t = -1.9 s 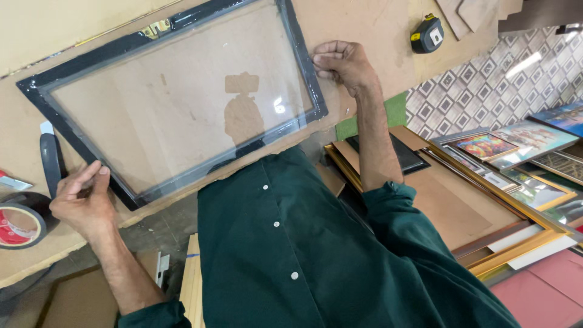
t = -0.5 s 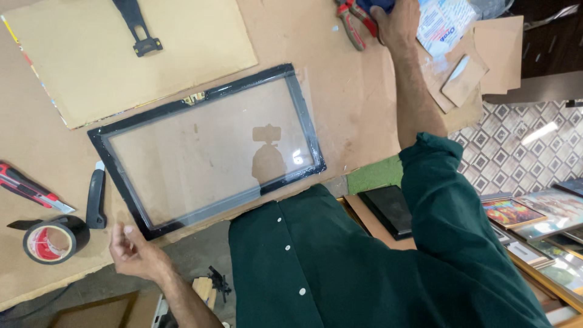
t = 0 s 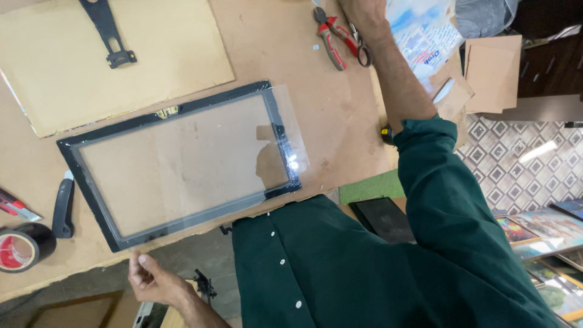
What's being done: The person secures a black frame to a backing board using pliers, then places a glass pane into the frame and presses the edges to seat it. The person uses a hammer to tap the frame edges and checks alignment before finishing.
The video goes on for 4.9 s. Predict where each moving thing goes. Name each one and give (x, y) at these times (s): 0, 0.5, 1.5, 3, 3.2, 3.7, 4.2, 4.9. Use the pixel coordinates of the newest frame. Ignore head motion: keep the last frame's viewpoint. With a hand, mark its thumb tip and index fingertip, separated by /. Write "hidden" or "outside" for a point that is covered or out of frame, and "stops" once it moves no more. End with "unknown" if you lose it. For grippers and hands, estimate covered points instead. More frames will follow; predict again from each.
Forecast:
pen-shaped glass cutter: hidden hidden (357, 235) (386, 143) (385, 139) (374, 132) (405, 144) (465, 168)
left hand: (142, 256)/(136, 254) (168, 255)/(160, 253) (372, 247)/(372, 238) (363, 170)/(340, 140) (365, 171)/(342, 143) (370, 174)/(341, 147) (375, 171)/(347, 145) (388, 156)/(367, 131)

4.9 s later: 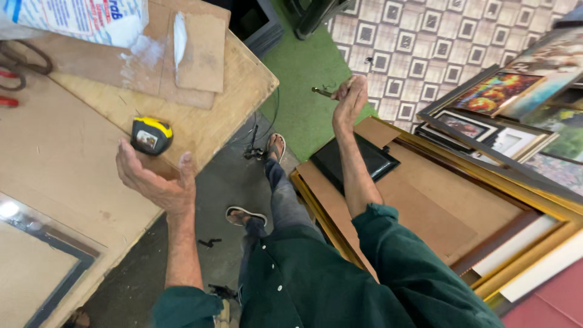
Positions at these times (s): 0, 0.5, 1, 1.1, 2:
pen-shaped glass cutter: (328, 93) (302, 202) (289, 197) (287, 197) (269, 190)
left hand: (188, 152)/(124, 145) (200, 275)/(190, 254) (148, 285)/(155, 274) (139, 284)/(145, 274) outside
right hand: (368, 71)/(350, 81) (344, 196)/(327, 185) outside outside/(143, 324) (253, 189)/(252, 179)

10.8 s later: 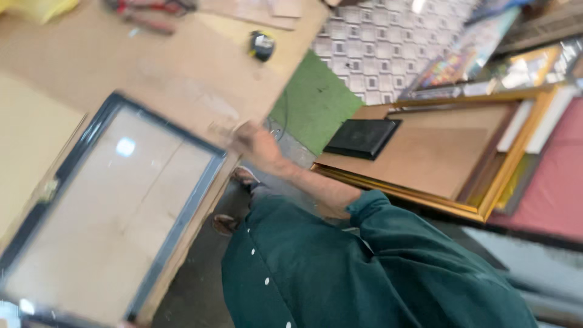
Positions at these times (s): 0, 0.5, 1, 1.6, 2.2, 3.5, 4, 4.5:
black rectangular frame: (111, 214) (137, 188) (115, 222) (139, 215) (121, 206) (133, 204) stops
clear glass pane: (117, 217) (144, 191) (121, 225) (145, 215) (128, 208) (139, 206) stops
pen-shaped glass cutter: hidden (224, 135) (221, 133) (223, 116) (204, 105) (107, 59) (168, 65) (181, 84)
backing board with black stand: (32, 159) (32, 159) (32, 159) (32, 159) (32, 159) outside hidden hidden
right hand: (234, 144)/(235, 135) (214, 160)/(218, 149) (221, 155)/(218, 142) (229, 138)/(228, 134) (196, 118)/(212, 121) (110, 76)/(111, 76) (166, 80)/(168, 84) (180, 99)/(180, 102)

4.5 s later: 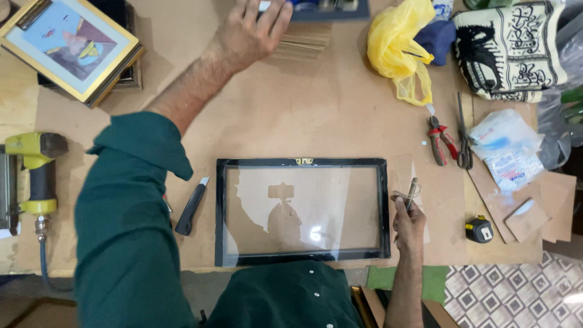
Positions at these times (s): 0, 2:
left hand: (279, 35)/(289, 15) (270, 273)/(269, 271)

